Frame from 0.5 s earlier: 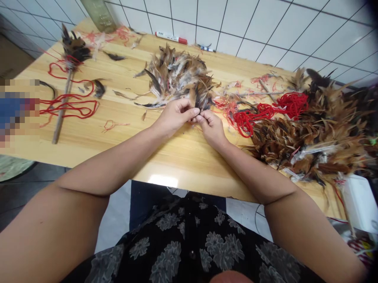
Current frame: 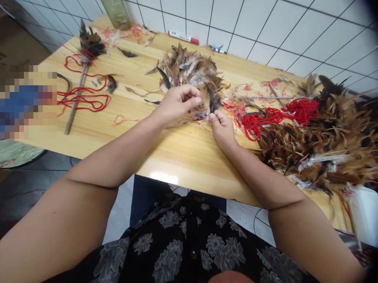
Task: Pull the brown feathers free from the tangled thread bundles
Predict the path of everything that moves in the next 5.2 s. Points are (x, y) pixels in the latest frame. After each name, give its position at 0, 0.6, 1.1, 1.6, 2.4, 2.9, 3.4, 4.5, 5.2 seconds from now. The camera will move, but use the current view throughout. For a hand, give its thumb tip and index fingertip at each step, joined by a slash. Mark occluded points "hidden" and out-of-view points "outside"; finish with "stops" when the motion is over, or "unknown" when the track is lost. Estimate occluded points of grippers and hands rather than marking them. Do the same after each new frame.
small bunch of brown feathers: (213, 101) (230, 92) (226, 92) (225, 91) (212, 99) (208, 102) (206, 99) (206, 101) (234, 89)
tangled thread bundle with black feather: (198, 117) (207, 120) (193, 124) stops
left hand: (205, 103)/(194, 103) (190, 122)/(193, 122) (177, 95)/(173, 96) (191, 108)/(186, 105) (209, 112)/(196, 109) (207, 118)/(199, 113) (212, 110)/(196, 111) (211, 121)/(194, 112) (202, 109)/(203, 106)
right hand: (204, 109)/(205, 121) (224, 92)/(217, 111) (217, 92)/(213, 110) (206, 92)/(208, 111) (199, 103)/(210, 122) (198, 114)/(205, 122) (194, 117)/(196, 114) (194, 115)/(203, 126) (225, 87)/(217, 106)

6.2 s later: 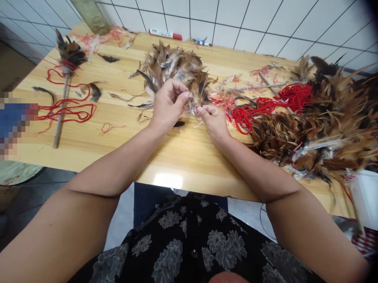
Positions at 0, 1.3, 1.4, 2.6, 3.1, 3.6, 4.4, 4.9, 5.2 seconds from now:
small bunch of brown feathers: (201, 91) (212, 89) (213, 88) (200, 94) (197, 94) (219, 86) (209, 89) (203, 93) (202, 94)
left hand: (197, 90)/(182, 92) (178, 109)/(173, 110) (178, 120)/(171, 120) (198, 111)/(186, 106) (203, 113)/(187, 108) (190, 103)/(185, 103) (194, 107)/(187, 100) (204, 109)/(191, 106) (203, 112)/(191, 108)

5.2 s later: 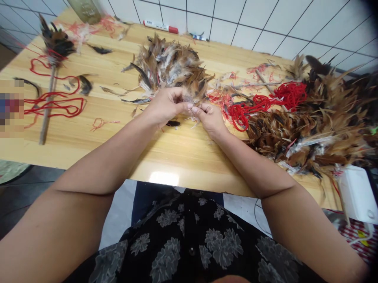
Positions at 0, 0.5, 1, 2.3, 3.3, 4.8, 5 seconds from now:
small bunch of brown feathers: (199, 90) (152, 120) (194, 85) (195, 88) (207, 82) (196, 86) (197, 87)
left hand: (200, 108)/(188, 104) (193, 93)/(188, 94) (189, 90)/(185, 88) (182, 103)/(184, 107) (187, 118)/(192, 115) (208, 100)/(188, 105) (205, 94)/(184, 99)
right hand: (180, 104)/(192, 115) (167, 125)/(163, 131) (182, 99)/(186, 109) (181, 93)/(194, 112) (197, 84)/(201, 104) (181, 104)/(188, 114) (183, 100)/(190, 112)

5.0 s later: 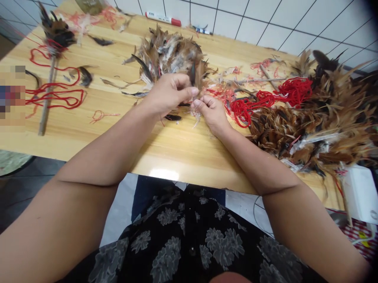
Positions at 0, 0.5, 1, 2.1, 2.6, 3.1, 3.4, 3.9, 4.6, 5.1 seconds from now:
small bunch of brown feathers: (199, 80) (208, 78) (206, 78) (206, 79) (200, 80) (198, 81) (192, 79) (199, 82) (203, 75) (206, 74)
dark curved feather: hidden (184, 95) (190, 102) hidden hidden hidden hidden hidden hidden hidden
left hand: (207, 87)/(186, 93) (178, 101)/(177, 100) (177, 105)/(175, 105) (190, 84)/(181, 84) (208, 96)/(191, 95) unknown
right hand: (185, 94)/(191, 107) (198, 83)/(199, 101) (193, 88)/(200, 102) (197, 80)/(201, 101) (191, 87)/(199, 104) (185, 92)/(197, 108) (186, 89)/(194, 106) (191, 87)/(197, 105) (197, 79)/(199, 99) (195, 80)/(199, 99)

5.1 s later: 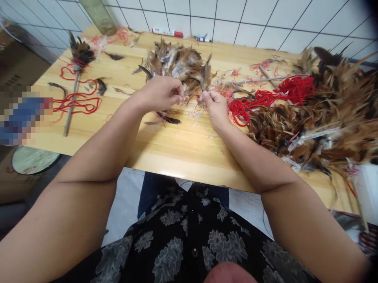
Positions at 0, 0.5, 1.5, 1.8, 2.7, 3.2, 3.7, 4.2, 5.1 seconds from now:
small bunch of brown feathers: (205, 77) (200, 85) (205, 83) (198, 87) (219, 77) (210, 80) (202, 83) (197, 86) (200, 86)
left hand: (181, 100)/(183, 101) (189, 100)/(192, 102) (190, 99)/(191, 92) (190, 104)/(192, 98) (196, 100)/(196, 97) (198, 98)/(198, 100) (193, 97)/(189, 98) (184, 87)/(180, 91) (196, 96)/(192, 98)
right hand: (194, 83)/(199, 101) (188, 94)/(197, 107) (193, 91)/(200, 105) (185, 100)/(199, 110) (204, 83)/(207, 97) unknown

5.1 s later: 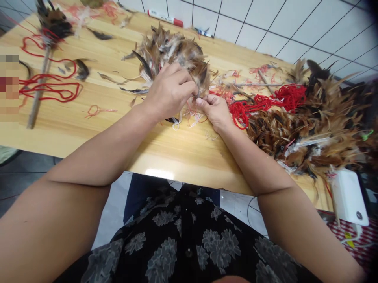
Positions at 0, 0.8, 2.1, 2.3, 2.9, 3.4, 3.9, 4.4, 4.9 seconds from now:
left hand: (196, 94)/(192, 95) (198, 97)/(192, 104) (207, 94)/(195, 97) (198, 86)/(190, 86) (154, 101)/(148, 98) (154, 95)/(156, 92) (165, 91)/(165, 87) (166, 102)/(167, 101) (194, 79)/(178, 78)
right hand: (183, 94)/(200, 106) (184, 91)/(200, 105) (179, 99)/(194, 110) (183, 95)/(197, 109) (193, 85)/(202, 104) (193, 85)/(201, 105) unknown

